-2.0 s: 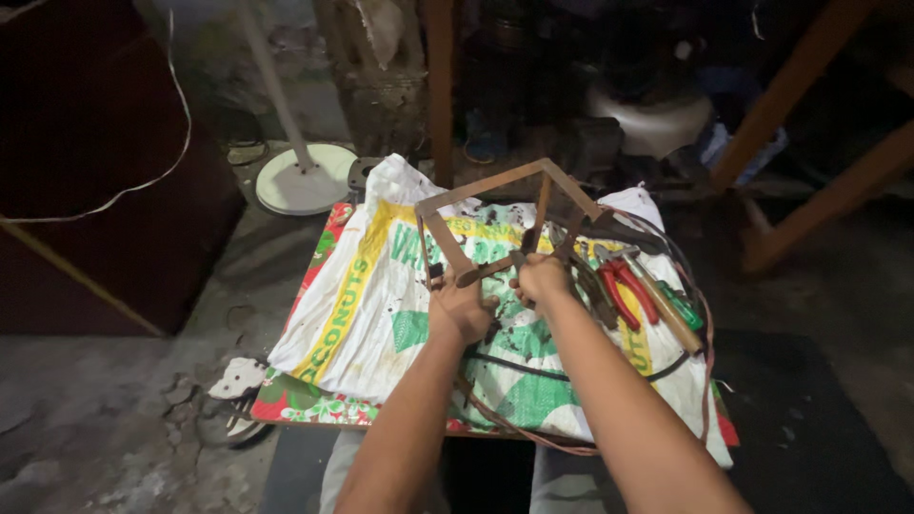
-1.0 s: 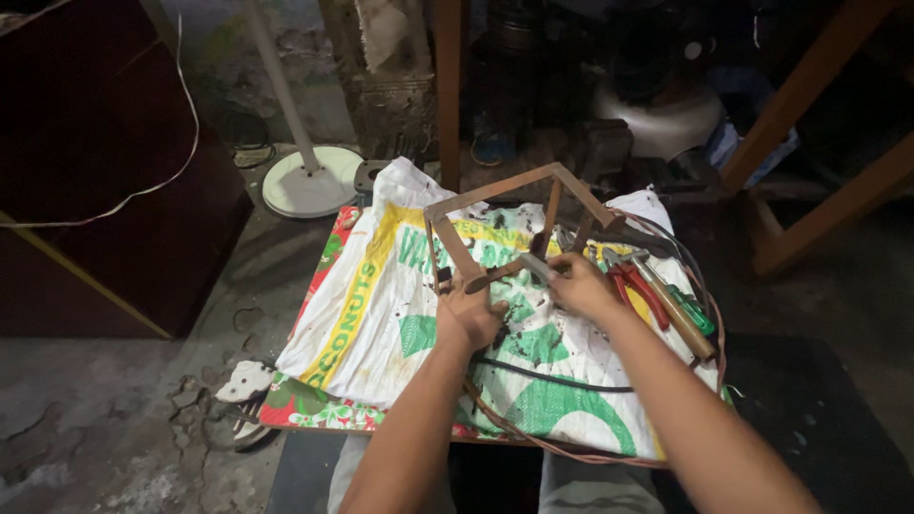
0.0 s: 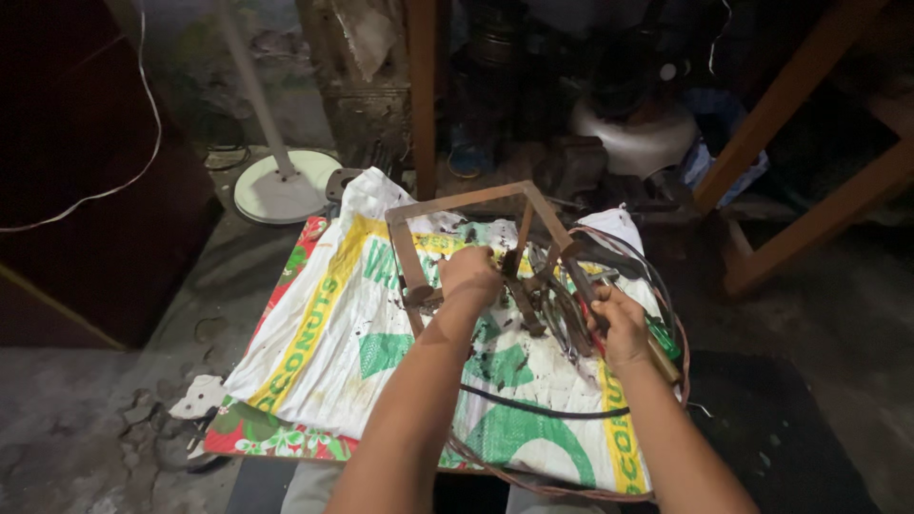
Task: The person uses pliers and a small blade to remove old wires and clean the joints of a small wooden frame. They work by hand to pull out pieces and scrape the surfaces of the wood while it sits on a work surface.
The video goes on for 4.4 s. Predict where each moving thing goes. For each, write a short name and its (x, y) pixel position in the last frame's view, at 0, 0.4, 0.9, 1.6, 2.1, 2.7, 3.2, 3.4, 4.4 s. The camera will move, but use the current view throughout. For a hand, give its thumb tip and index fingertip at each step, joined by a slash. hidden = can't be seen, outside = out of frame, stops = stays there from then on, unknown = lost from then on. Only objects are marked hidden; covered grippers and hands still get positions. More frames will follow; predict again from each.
rusty brown four-legged frame: (477, 254) (477, 257) (468, 258) (472, 256) (472, 255) (473, 258) (475, 262) (478, 274) (471, 271)
left hand: (494, 276)/(495, 265) (499, 279)/(503, 269) (499, 266)/(498, 268) (493, 273)/(505, 264) (507, 283)/(507, 272) (501, 274)/(505, 262) (535, 319)/(530, 298) (540, 202)/(498, 186) (479, 337)/(485, 322)

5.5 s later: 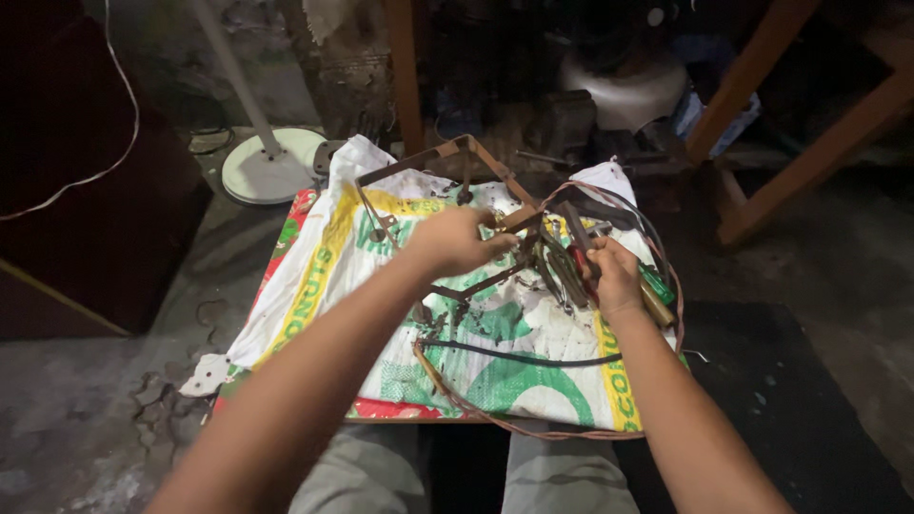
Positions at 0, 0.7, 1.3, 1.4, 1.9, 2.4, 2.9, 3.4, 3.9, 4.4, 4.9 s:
rusty brown four-legged frame: (448, 214) (456, 205) (454, 202) (453, 201) (453, 200) (454, 203) (473, 195) (516, 166) (466, 159) (458, 203) (443, 196)
flat metal blade: (580, 237) (584, 238) (580, 239) (579, 238) (579, 238) (580, 240) (579, 239) (604, 242) (599, 229) stops
left hand: (513, 244)/(491, 223) (467, 249)/(458, 207) (499, 253)/(497, 233) (488, 250)/(496, 229) (495, 231)/(491, 229) (438, 247)/(426, 187) (469, 232)/(453, 232) (518, 211)/(521, 208) (503, 185)/(498, 186) (509, 263)/(496, 221) (498, 242)/(475, 228)

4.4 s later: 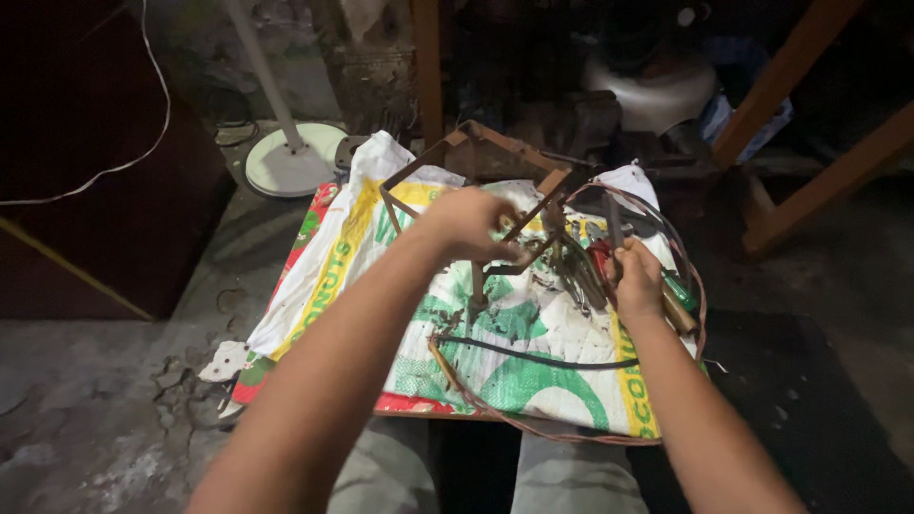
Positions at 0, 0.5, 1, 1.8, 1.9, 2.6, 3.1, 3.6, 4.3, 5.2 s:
flat metal blade: (615, 231) (612, 231) (613, 232) (619, 235) (618, 236) (572, 250) (567, 248) (598, 269) (569, 257) (565, 262)
left hand: (527, 262)/(515, 219) (517, 240)/(493, 226) (477, 242)/(464, 230) (496, 236)/(480, 234) (498, 238)/(479, 235) (494, 237)/(479, 232) (503, 245)/(477, 237) stops
right hand: (621, 251)/(612, 254) (620, 251)/(612, 252) (619, 250)/(613, 254) (600, 249)/(609, 240) (599, 248)/(607, 239) (577, 257)/(587, 253) (569, 251)/(586, 255) (589, 244)/(597, 220) (566, 239)/(572, 218) (565, 237)/(564, 233)

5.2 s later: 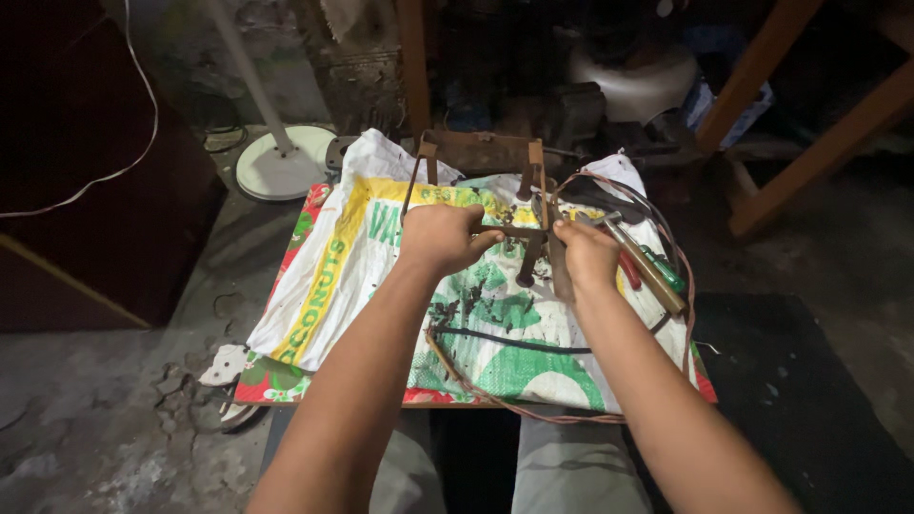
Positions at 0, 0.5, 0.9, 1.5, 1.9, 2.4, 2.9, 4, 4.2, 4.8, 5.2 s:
rusty brown four-legged frame: (478, 200) (475, 201) (477, 197) (478, 198) (480, 198) (476, 199) (480, 198) (478, 197) (478, 198) (440, 168) (441, 170)
flat metal blade: (558, 254) (552, 237) (550, 242) (554, 246) (554, 237) (551, 236) (566, 226) (595, 264) stops
left hand: (500, 239)/(470, 233) (504, 236)/(491, 209) (530, 234)/(511, 238) (530, 236)/(512, 239) (533, 235)/(512, 238) (529, 236)/(510, 239) (535, 237)/(512, 239) (510, 205)/(519, 168) (525, 242)/(527, 236) (433, 175)/(442, 189) (441, 173)/(448, 190)
right hand: (558, 229)/(557, 225) (558, 202)/(552, 201) (558, 215)/(551, 226) (559, 221)/(553, 227) (557, 212)/(552, 226) (554, 212)/(554, 224) (586, 195)/(580, 196) (598, 236)/(602, 229) stops

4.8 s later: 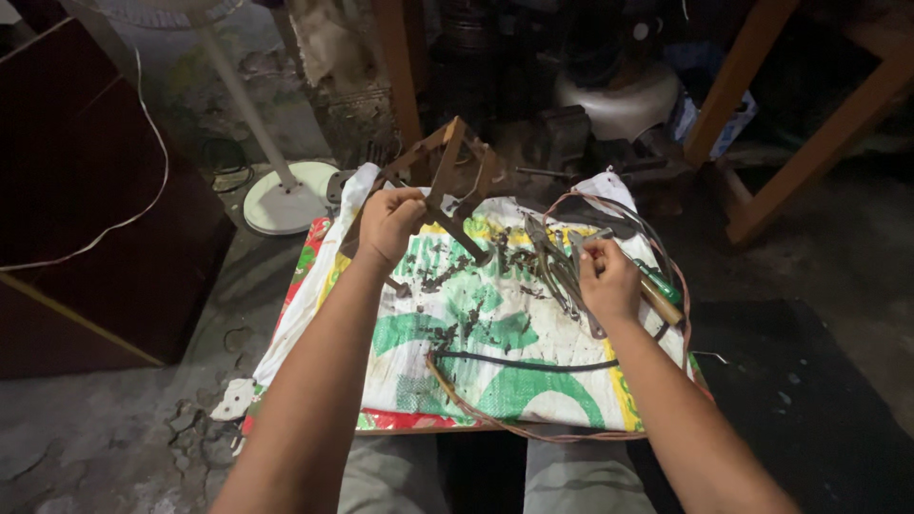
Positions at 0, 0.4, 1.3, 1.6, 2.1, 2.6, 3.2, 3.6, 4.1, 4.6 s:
rusty brown four-legged frame: (426, 197) (427, 199) (455, 223) (457, 226) (468, 178) (501, 162) (453, 234) (447, 229) (448, 220) (447, 220)
flat metal blade: (587, 283) (586, 283) (581, 280) (582, 282) (584, 284) (582, 282) (579, 283) (583, 294) (527, 259) (505, 233)
left hand: (419, 204)/(429, 217) (426, 202)/(434, 217) (489, 254)/(499, 248) (445, 258)/(441, 231) (496, 227)/(489, 231) (508, 208)/(506, 209) (526, 251)/(494, 263) (464, 226)/(447, 244) (460, 233)/(449, 247) (459, 244)/(453, 254)
right hand: (585, 255)/(588, 249) (584, 255)/(588, 250) (581, 260)/(586, 251) (582, 261)/(587, 251) (581, 258)/(587, 247) (582, 258)/(586, 248) (581, 259)/(585, 249) (573, 267)/(574, 252) (541, 268)/(531, 259) (507, 237)/(506, 234)

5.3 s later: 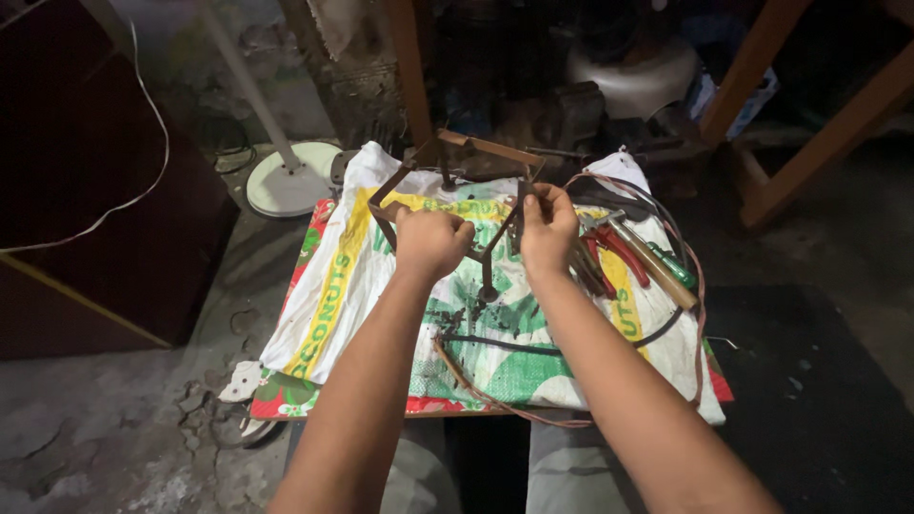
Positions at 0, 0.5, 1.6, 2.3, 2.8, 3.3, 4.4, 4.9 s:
rusty brown four-legged frame: (457, 201) (457, 200) (452, 196) (487, 205) (496, 225) (450, 232) (479, 214) (452, 219)
flat metal blade: (518, 217) (515, 226) (568, 254) (580, 254) (580, 260) (578, 258) (563, 247) (500, 161)
left hand: (469, 226)/(461, 239) (472, 228)/(466, 236) (461, 171)/(458, 203) (415, 110)/(421, 144) (440, 155)/(439, 147) (442, 148)/(431, 156) (529, 233)/(520, 205) (510, 222)/(472, 197)
right hand: (530, 197)/(533, 191) (517, 217)/(526, 202) (581, 228)/(575, 226) (587, 220)/(576, 210) (587, 223)/(579, 214) (585, 222)/(579, 213) (561, 236)/(552, 219) (497, 163)/(494, 145)

